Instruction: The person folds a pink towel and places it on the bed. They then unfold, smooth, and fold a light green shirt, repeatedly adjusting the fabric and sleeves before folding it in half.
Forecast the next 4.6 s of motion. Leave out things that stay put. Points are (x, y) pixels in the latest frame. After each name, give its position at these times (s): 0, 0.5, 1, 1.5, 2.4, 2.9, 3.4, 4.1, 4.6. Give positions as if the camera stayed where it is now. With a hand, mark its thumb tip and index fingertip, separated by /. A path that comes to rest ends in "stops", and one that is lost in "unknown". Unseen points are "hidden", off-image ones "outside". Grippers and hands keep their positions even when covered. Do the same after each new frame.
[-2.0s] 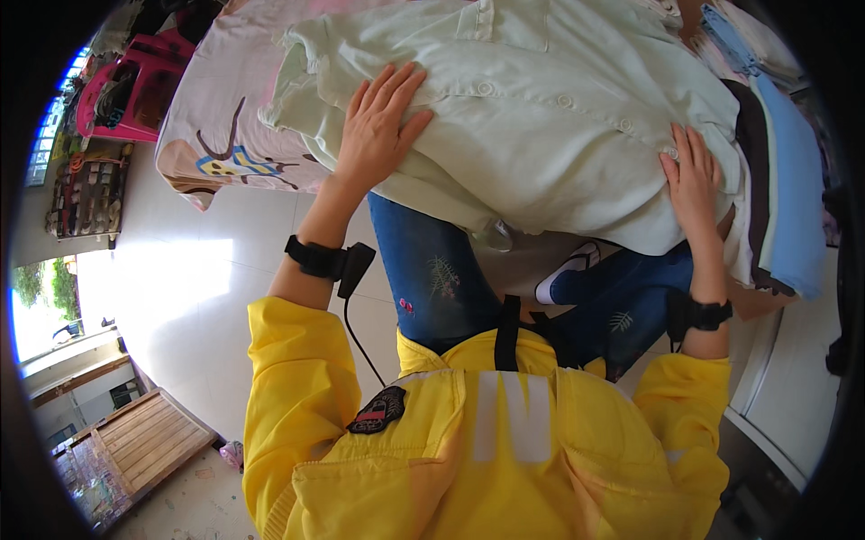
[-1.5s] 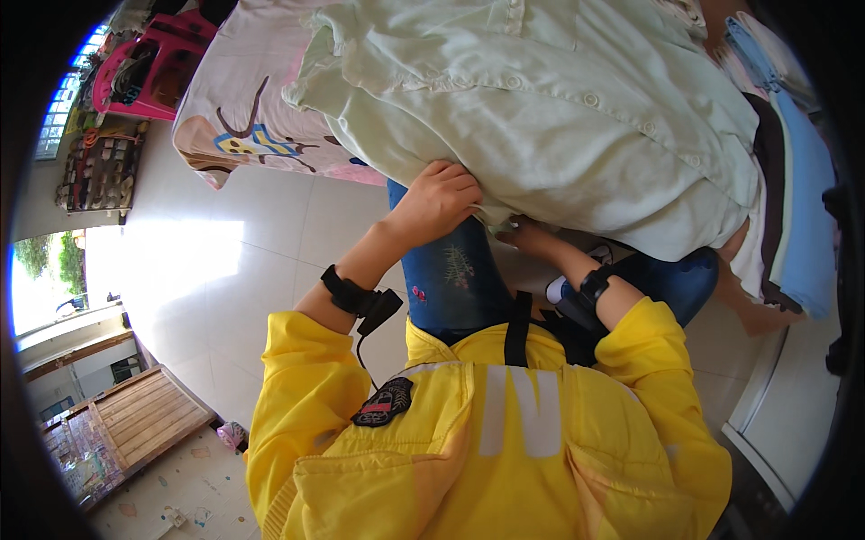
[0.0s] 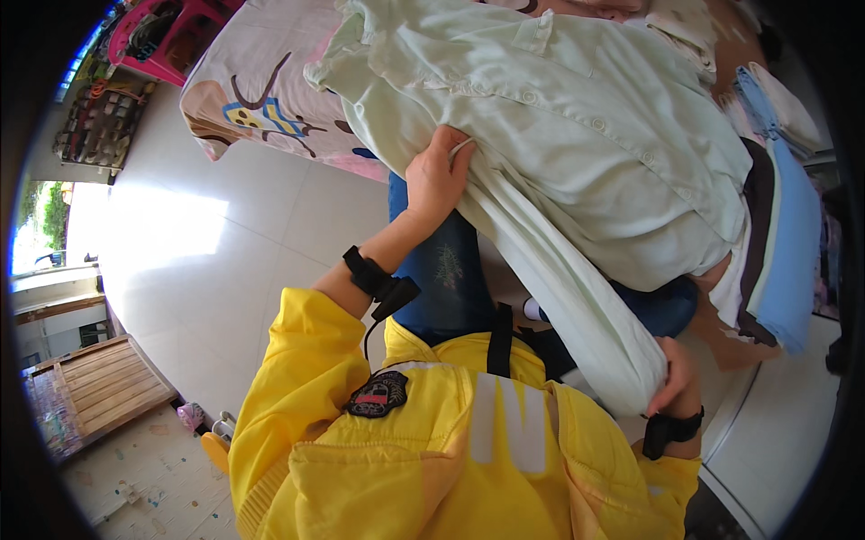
light green button-up shirt: (541, 132) (542, 141) (539, 122) (542, 118) (531, 110) (528, 111) (528, 126) (529, 130) (537, 108)
left hand: (471, 148)/(460, 144) (486, 234)/(500, 217) (387, 166)/(391, 162) (389, 133)/(394, 144) (449, 80)/(458, 72) (506, 55)/(519, 65) (487, 77)/(505, 75) (453, 101)/(474, 81) (454, 89)/(476, 70)
right hand: (643, 408)/(636, 377) (797, 429)/(837, 355) outside unknown

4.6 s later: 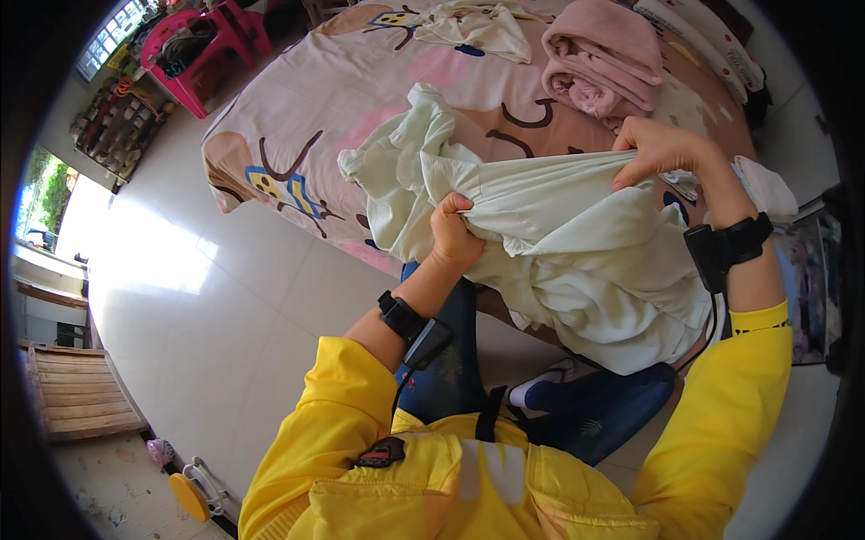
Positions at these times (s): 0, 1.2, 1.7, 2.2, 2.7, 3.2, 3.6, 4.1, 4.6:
left hand: (468, 200)/(489, 183) (476, 270)/(505, 278) outside/(211, 515) outside/(365, 524) outside outside outside outside outside
right hand: (616, 182)/(623, 172) (621, 195)/(613, 172) (624, 277)/(621, 248) (614, 282)/(617, 247) (613, 289)/(616, 249) stops

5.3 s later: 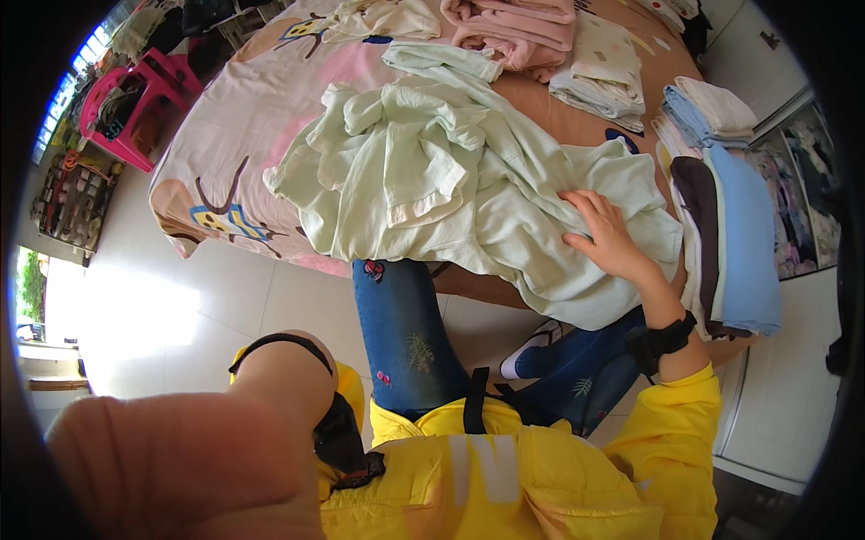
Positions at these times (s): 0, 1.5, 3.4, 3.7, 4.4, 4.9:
left hand: outside (386, 215)/(373, 179) (454, 168)/(452, 134) (458, 154)/(450, 122) (378, 86)/(380, 84) (405, 290)/(399, 272)
right hand: (569, 240)/(564, 198) (537, 221)/(532, 202) unknown

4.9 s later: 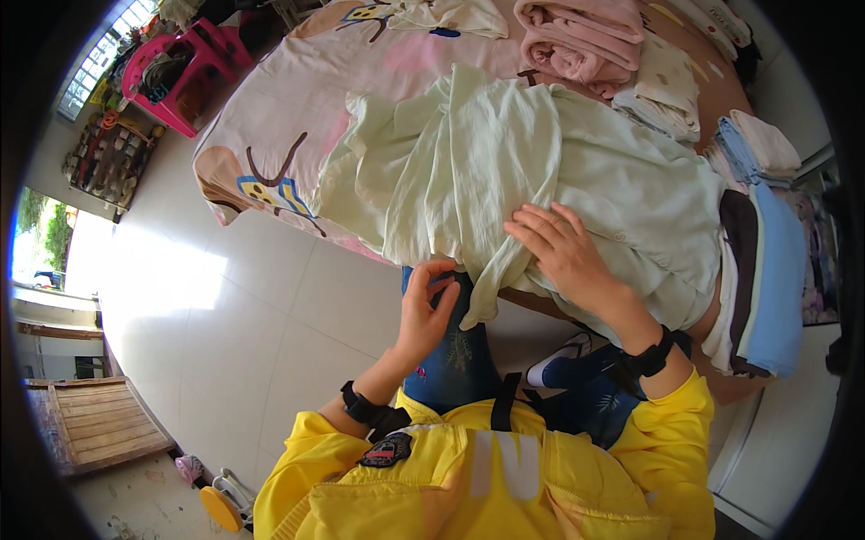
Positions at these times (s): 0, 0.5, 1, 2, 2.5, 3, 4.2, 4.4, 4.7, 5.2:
light green button-up shirt: (520, 189) (525, 188) (528, 200) (534, 196) (527, 193) (530, 196) (544, 209) stops
left hand: (454, 285)/(450, 267) (441, 264)/(466, 263) (438, 257)/(427, 228) (451, 228)/(420, 209) (496, 254)/(495, 241) (455, 219)/(460, 226) (424, 208)/(429, 198) (415, 127)/(426, 107) (513, 182)/(494, 114) (463, 187)/(440, 136)
right hand: (540, 253)/(515, 225) (509, 283)/(512, 274) (476, 369)/(459, 362) (510, 234)/(539, 186) (503, 269)/(508, 221) (503, 266)/(505, 228) (671, 288)/(680, 286) (678, 298)/(687, 296) (685, 277)/(686, 273) (707, 300)/(711, 303)

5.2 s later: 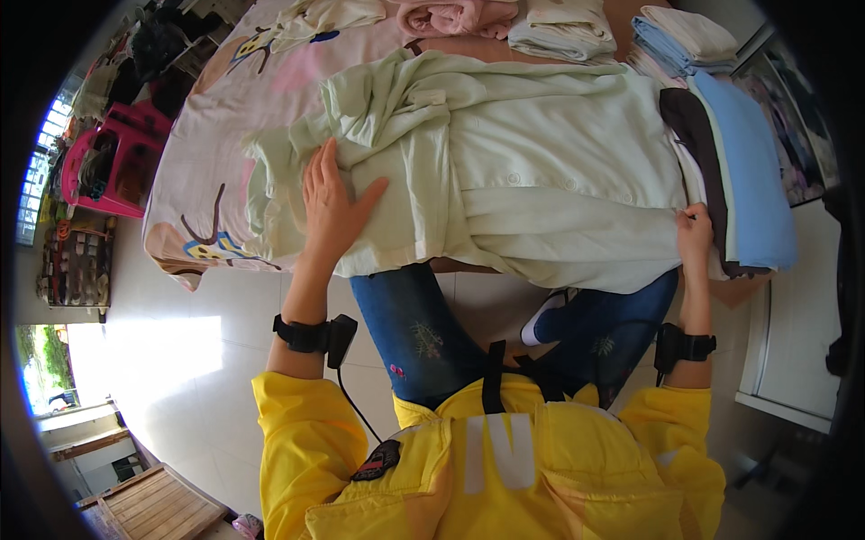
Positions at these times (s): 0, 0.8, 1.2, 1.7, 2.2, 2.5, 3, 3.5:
light green button-up shirt: (473, 169) (461, 169) (446, 174) (441, 176) (448, 177) (461, 173) (475, 165) (474, 151)
left hand: (377, 181)/(336, 141) (373, 351)/(370, 350) (345, 225)/(334, 196) (281, 173)/(276, 167) (268, 177)/(279, 175) (304, 195)/(324, 186) (291, 151)/(311, 142) (292, 130)/(305, 127)
right hand: (680, 210)/(685, 211) (519, 132)/(528, 131) (523, 151)/(528, 141) (584, 173)/(581, 161) (647, 201)/(644, 186) (602, 236)/(593, 222) (671, 182)/(657, 183) (672, 152)/(667, 152)

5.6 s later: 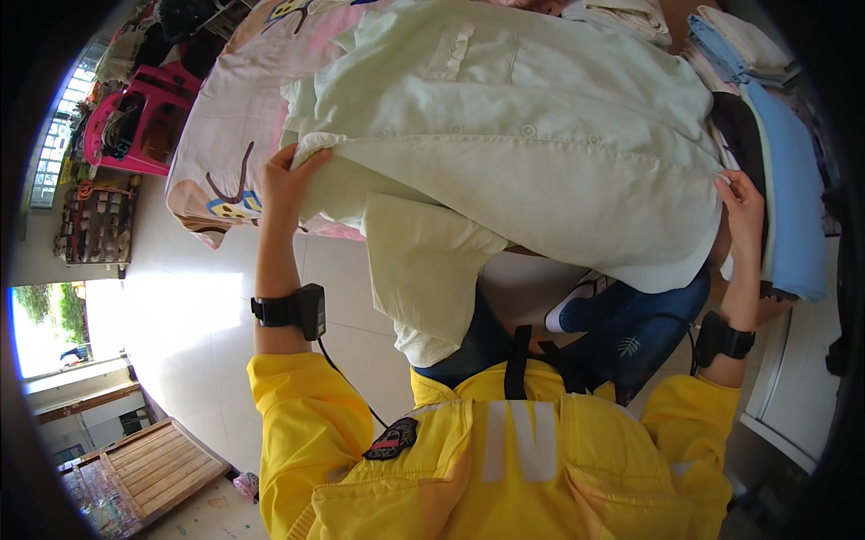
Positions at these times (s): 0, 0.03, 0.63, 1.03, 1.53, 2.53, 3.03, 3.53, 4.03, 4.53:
light green button-up shirt: (500, 146) (500, 146) (501, 146) (516, 143) (518, 144) (514, 143) stops
left hand: (321, 157)/(315, 153) (326, 155)/(320, 151) (316, 160)/(312, 154) (314, 153)/(316, 153) (306, 151)/(313, 150) (323, 137)/(326, 133) (331, 145)/(330, 137) (310, 132)/(319, 130) (324, 129)/(326, 129) (329, 134)/(323, 133)
right hand: (720, 183)/(720, 178) (717, 179)/(717, 174) (707, 183)/(706, 180) (705, 196)/(706, 200) (706, 208)/(709, 218) (711, 191)/(708, 194) (712, 196)/(708, 197) (719, 190)/(714, 189) (713, 174)/(713, 181) (715, 179)/(715, 184)

